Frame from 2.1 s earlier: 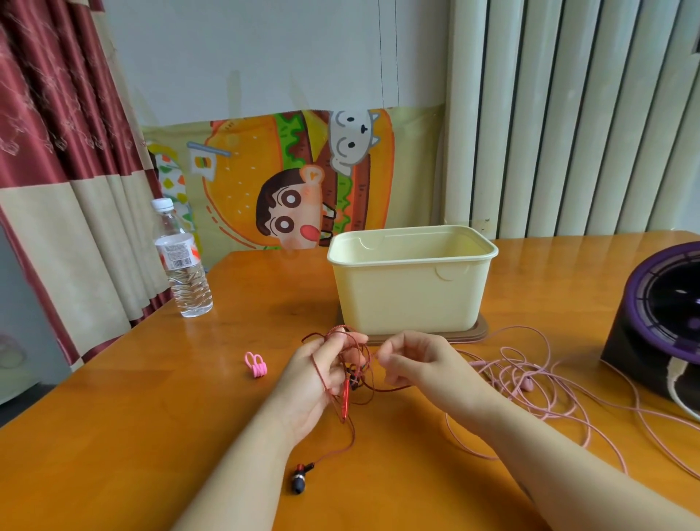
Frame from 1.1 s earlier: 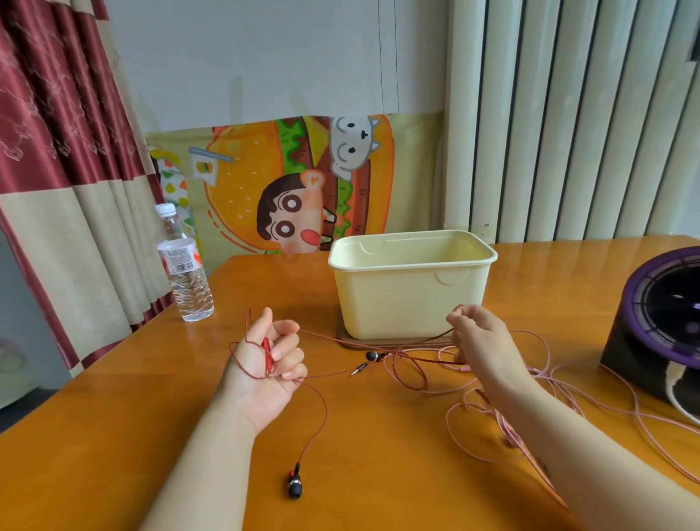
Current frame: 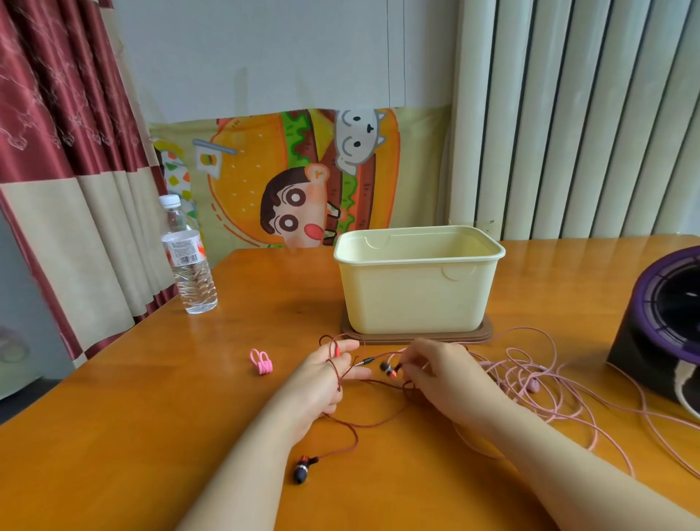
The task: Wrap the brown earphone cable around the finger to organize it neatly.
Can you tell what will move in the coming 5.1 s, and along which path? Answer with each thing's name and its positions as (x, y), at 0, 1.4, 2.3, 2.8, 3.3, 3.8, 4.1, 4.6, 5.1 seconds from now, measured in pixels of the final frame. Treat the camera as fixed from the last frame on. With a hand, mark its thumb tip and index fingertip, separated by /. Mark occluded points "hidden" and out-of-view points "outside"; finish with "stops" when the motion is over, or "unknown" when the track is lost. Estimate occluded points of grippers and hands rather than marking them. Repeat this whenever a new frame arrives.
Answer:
brown earphone cable: (355, 378) (347, 302) (367, 255) (338, 267) (358, 266) (426, 171) (390, 250) (364, 123) (332, 245)
left hand: (345, 351)/(360, 340) (296, 239)/(319, 218) (291, 145)/(326, 136) (275, 156)/(319, 162) (321, 184)/(366, 218) (301, 321)/(321, 345) (359, 268)/(366, 243) (309, 135)/(334, 176) (326, 141)/(351, 172)
right hand: (405, 362)/(398, 367) (433, 331)/(432, 304) (453, 351)/(435, 301) (474, 357)/(476, 344) (367, 211)/(366, 256) (476, 84)/(456, 108) (360, 108)/(353, 159) (431, 49)/(407, 103) (325, 135)/(326, 153)

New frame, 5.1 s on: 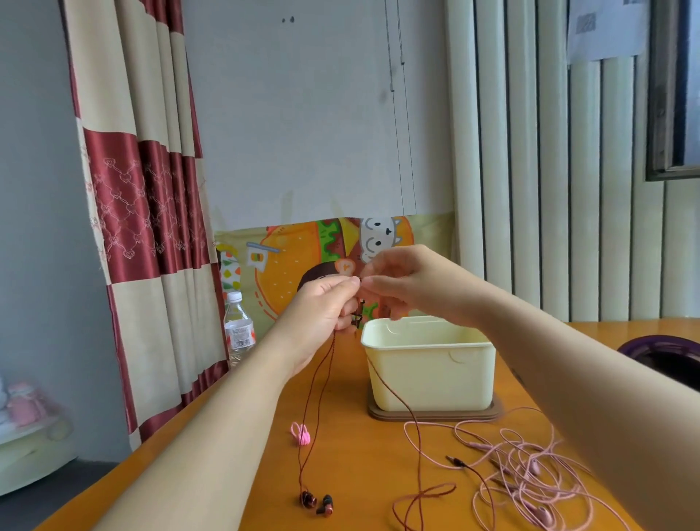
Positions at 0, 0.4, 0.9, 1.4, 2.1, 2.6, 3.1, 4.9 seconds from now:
brown earphone cable: (361, 339) (363, 304) (362, 300) (379, 319) (389, 354) (400, 426) (407, 411) (374, 396)
left hand: (357, 277)/(372, 295) (355, 298)/(363, 323) (349, 285)/(357, 297) (310, 320)/(314, 331) (293, 291)/(305, 291) (283, 381)/(297, 377) (403, 401)/(422, 423) (369, 382)/(386, 379)
right hand: (357, 278)/(357, 285) (362, 296)/(365, 297) (375, 297)/(380, 298) (435, 312)/(439, 317) (444, 388)/(447, 390) (402, 422)/(408, 428) (431, 288)/(429, 296) (370, 340)/(373, 369)

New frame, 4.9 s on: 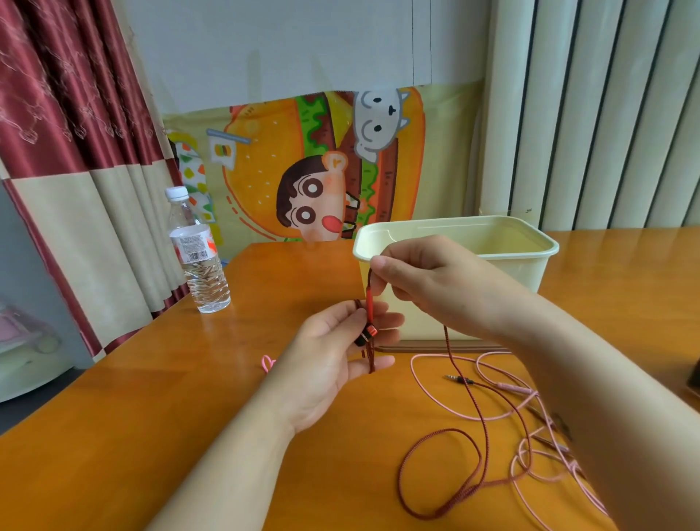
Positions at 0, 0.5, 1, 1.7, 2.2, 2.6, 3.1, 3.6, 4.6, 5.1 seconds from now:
brown earphone cable: (372, 334) (364, 322) (331, 313) (360, 315) (304, 303) (376, 349) (367, 346) (391, 368) (244, 305) (333, 319)
left hand: (365, 311)/(390, 308) (363, 297)/(389, 297) (331, 296)/(348, 282) (369, 294)/(389, 291) (292, 279)/(315, 262) (372, 326)/(403, 349) (363, 315)/(395, 328) (399, 349)/(416, 376) (213, 278)/(225, 272) (336, 282)/(346, 299)
right hand: (367, 250)/(372, 295) (366, 282)/(379, 319) (345, 339)/(340, 366) (370, 281)/(381, 310) (352, 337)/(352, 367) (376, 279)/(384, 307) (359, 292)/(373, 323) (390, 269)/(391, 302) (411, 332)/(415, 384) (431, 314)/(433, 302)

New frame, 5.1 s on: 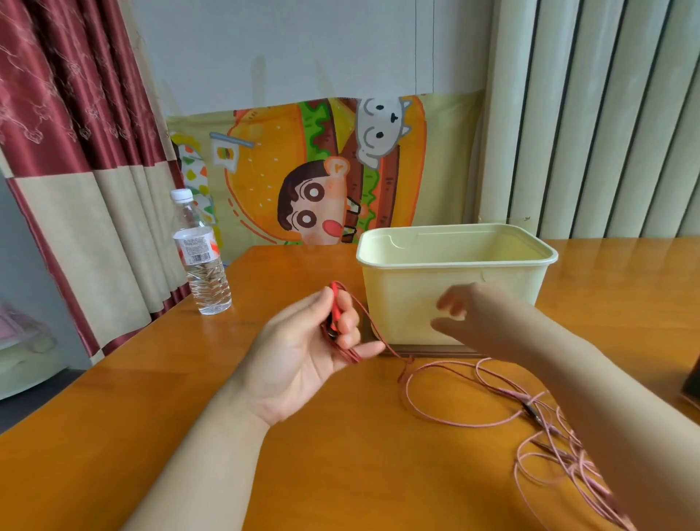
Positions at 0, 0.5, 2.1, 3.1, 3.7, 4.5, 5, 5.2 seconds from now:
brown earphone cable: (339, 323) (322, 315) (310, 305) (386, 350) (329, 314) (362, 345) (363, 342) (373, 336)
left hand: (342, 286)/(352, 303) (317, 275)/(335, 279) (293, 261)/(311, 272) (379, 312)/(413, 342) (315, 285)/(347, 280) (361, 294)/(359, 332) (361, 292)/(356, 327) (358, 304)/(367, 339)
right hand: (433, 319)/(435, 307) (374, 298)/(366, 327) (365, 294)/(353, 321) (413, 235)/(404, 278) (357, 358)/(354, 384) (373, 318)/(392, 348) (369, 337)/(383, 354) (388, 317)/(401, 339)

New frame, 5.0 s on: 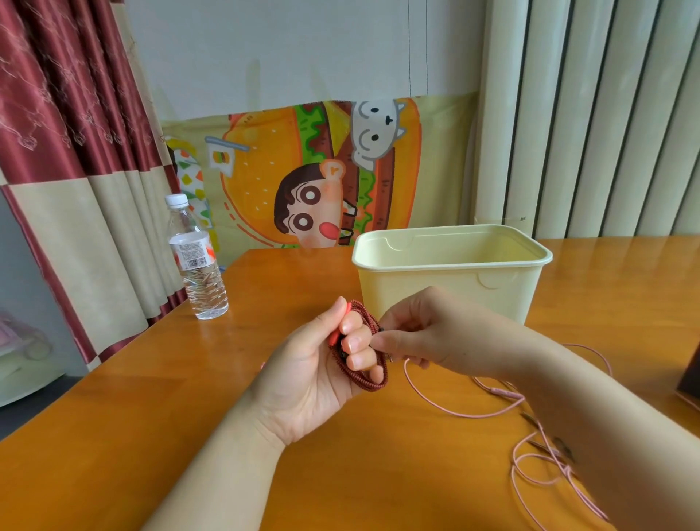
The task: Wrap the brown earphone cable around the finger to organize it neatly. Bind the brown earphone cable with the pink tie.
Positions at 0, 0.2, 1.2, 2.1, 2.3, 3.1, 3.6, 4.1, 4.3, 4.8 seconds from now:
brown earphone cable: (359, 346) (369, 339) (384, 346) (377, 341) (377, 345) (369, 340) (327, 301) (239, 316) (249, 328) (269, 331)
left hand: (355, 296)/(351, 331) (353, 307)/(363, 342) (366, 318)/(368, 356) (371, 352)/(393, 347) (374, 359)/(396, 347) (368, 318)/(382, 367) (324, 311)/(306, 327) (237, 322)/(244, 346) (246, 333)/(250, 358) (268, 332)/(281, 357)
right hand: (364, 340)/(379, 357) (383, 320)/(397, 342) (373, 337)/(378, 353) (381, 295)/(370, 306) (378, 297)/(367, 311) (371, 316)/(359, 327) (332, 283)/(320, 287) (288, 377)/(287, 368) (269, 391)/(271, 373) (277, 374)/(281, 367)

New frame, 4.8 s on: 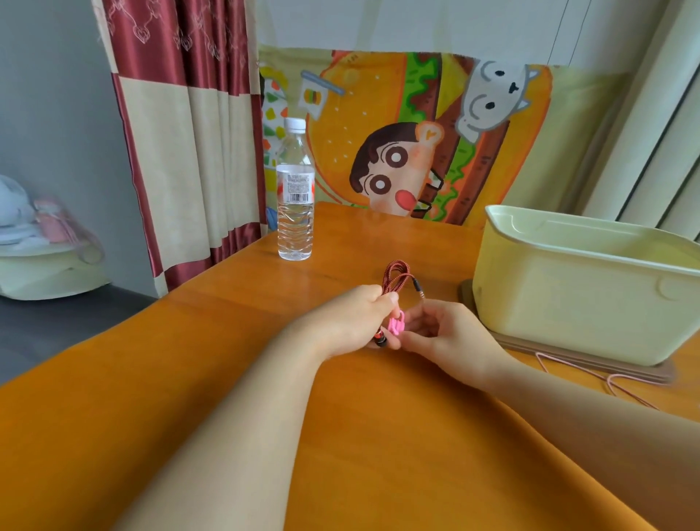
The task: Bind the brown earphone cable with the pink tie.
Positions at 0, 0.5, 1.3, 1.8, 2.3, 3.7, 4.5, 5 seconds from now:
brown earphone cable: (394, 287) (384, 282) (454, 286) (456, 298) (472, 302) (481, 360) (456, 337) (485, 357)
pink tie: (398, 323) (413, 311) (503, 306) (484, 325) (479, 330) (499, 266) (486, 327) (502, 367)
left hand: (394, 288)/(402, 317) (385, 279)/(389, 310) (455, 288)/(457, 320) (452, 303)/(450, 337) (467, 309)/(454, 323) (501, 350)/(508, 370) (461, 313)/(478, 344) (523, 353)/(466, 372)
right hand: (390, 334)/(392, 328) (404, 325)/(409, 321) (475, 306)/(459, 310) (462, 333)/(452, 321) (458, 337)/(454, 330) (503, 259)/(483, 273) (478, 333)/(475, 331) (474, 362)/(448, 329)

